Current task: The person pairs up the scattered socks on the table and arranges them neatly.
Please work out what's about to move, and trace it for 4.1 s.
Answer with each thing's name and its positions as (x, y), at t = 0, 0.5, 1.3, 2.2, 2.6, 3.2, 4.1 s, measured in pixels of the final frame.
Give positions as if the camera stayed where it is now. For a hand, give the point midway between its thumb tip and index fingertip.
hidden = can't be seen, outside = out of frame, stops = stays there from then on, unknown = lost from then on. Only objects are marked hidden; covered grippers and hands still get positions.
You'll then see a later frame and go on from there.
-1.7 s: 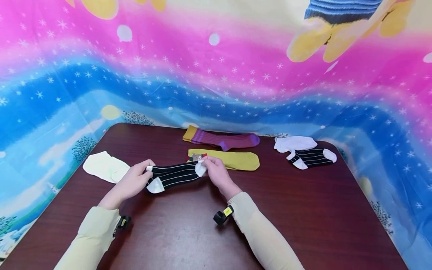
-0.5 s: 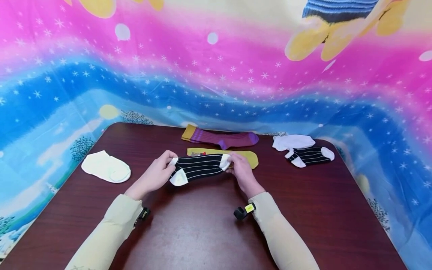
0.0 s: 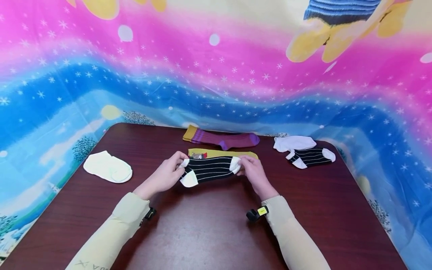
black striped ankle sock: (210, 169) (220, 173) (223, 182) (223, 182) (226, 180) stops
left hand: (188, 165) (196, 169) (202, 177) (202, 177) (205, 174) (224, 147) (279, 130)
right hand: (240, 161) (250, 166) (253, 177) (251, 180) (255, 174) (289, 151) (330, 138)

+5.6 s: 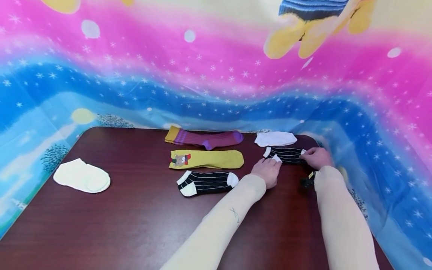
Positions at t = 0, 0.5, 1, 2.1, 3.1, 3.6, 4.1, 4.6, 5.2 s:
black striped ankle sock: (287, 155) (287, 166) (284, 171) (284, 163) (259, 147) (248, 144) (234, 147) (224, 150) (212, 162)
left hand: (281, 171) (278, 177) (270, 170) (265, 163) (238, 142) (226, 141) (210, 143) (201, 147) (188, 161)
right hand: (305, 157) (301, 162) (299, 169) (304, 160) (288, 144) (275, 140) (262, 141) (249, 147) (238, 158)

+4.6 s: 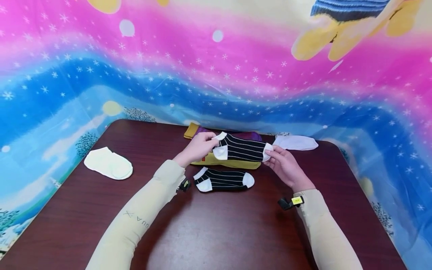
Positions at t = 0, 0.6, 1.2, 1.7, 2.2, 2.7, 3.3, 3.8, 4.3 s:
black striped ankle sock: (243, 149) (230, 160) (223, 176) (223, 179) stops
left hand: (219, 145) (206, 157) (200, 177) (201, 178) (200, 178) (200, 178) (199, 170) (176, 151) (142, 138)
right hand: (268, 149) (256, 159) (250, 172) (250, 176) (250, 177) (249, 177) (248, 172) (244, 161) (225, 154)

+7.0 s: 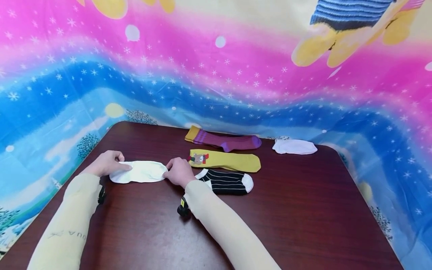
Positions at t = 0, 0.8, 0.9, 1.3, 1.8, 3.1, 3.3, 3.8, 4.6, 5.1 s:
white ankle sock: (139, 172) (146, 161) (148, 156) (154, 147) (164, 143) (193, 144) (198, 148) (208, 158) (218, 176) (219, 193)
left hand: (128, 167) (132, 151) (133, 147) (138, 136) (147, 131) (172, 136) (179, 140) (190, 150) (199, 171) (200, 187)
right hand: (166, 174) (173, 164) (174, 162) (178, 153) (186, 146) (220, 145) (226, 146) (234, 151) (248, 169) (251, 186)

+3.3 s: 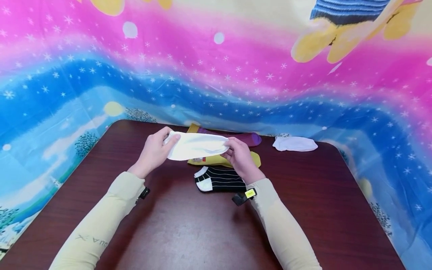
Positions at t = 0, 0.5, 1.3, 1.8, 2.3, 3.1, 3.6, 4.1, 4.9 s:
white ankle sock: (197, 146) (207, 155) (217, 174) (219, 190) (222, 202) (223, 211) stops
left hand: (179, 138) (190, 147) (198, 168) (200, 184) (203, 196) (200, 204) (202, 201) (216, 182) (237, 156)
right hand: (225, 143) (234, 148) (248, 166) (251, 183) (254, 198) (254, 207) (254, 205) (268, 187) (293, 161)

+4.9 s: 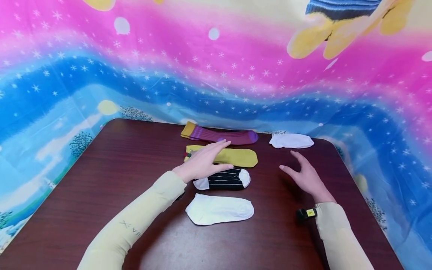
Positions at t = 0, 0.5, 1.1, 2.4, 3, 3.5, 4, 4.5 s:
white ankle sock: (292, 140) (292, 140) (292, 140) (290, 154) (288, 158) (289, 158) (287, 153) (280, 142)
left hand: (233, 154) (252, 140) (271, 134) (278, 162) (273, 159) (273, 161) (272, 153) (265, 145)
right hand: (290, 158) (304, 144) (306, 134) (304, 151) (303, 157) (303, 158) (303, 153) (299, 140)

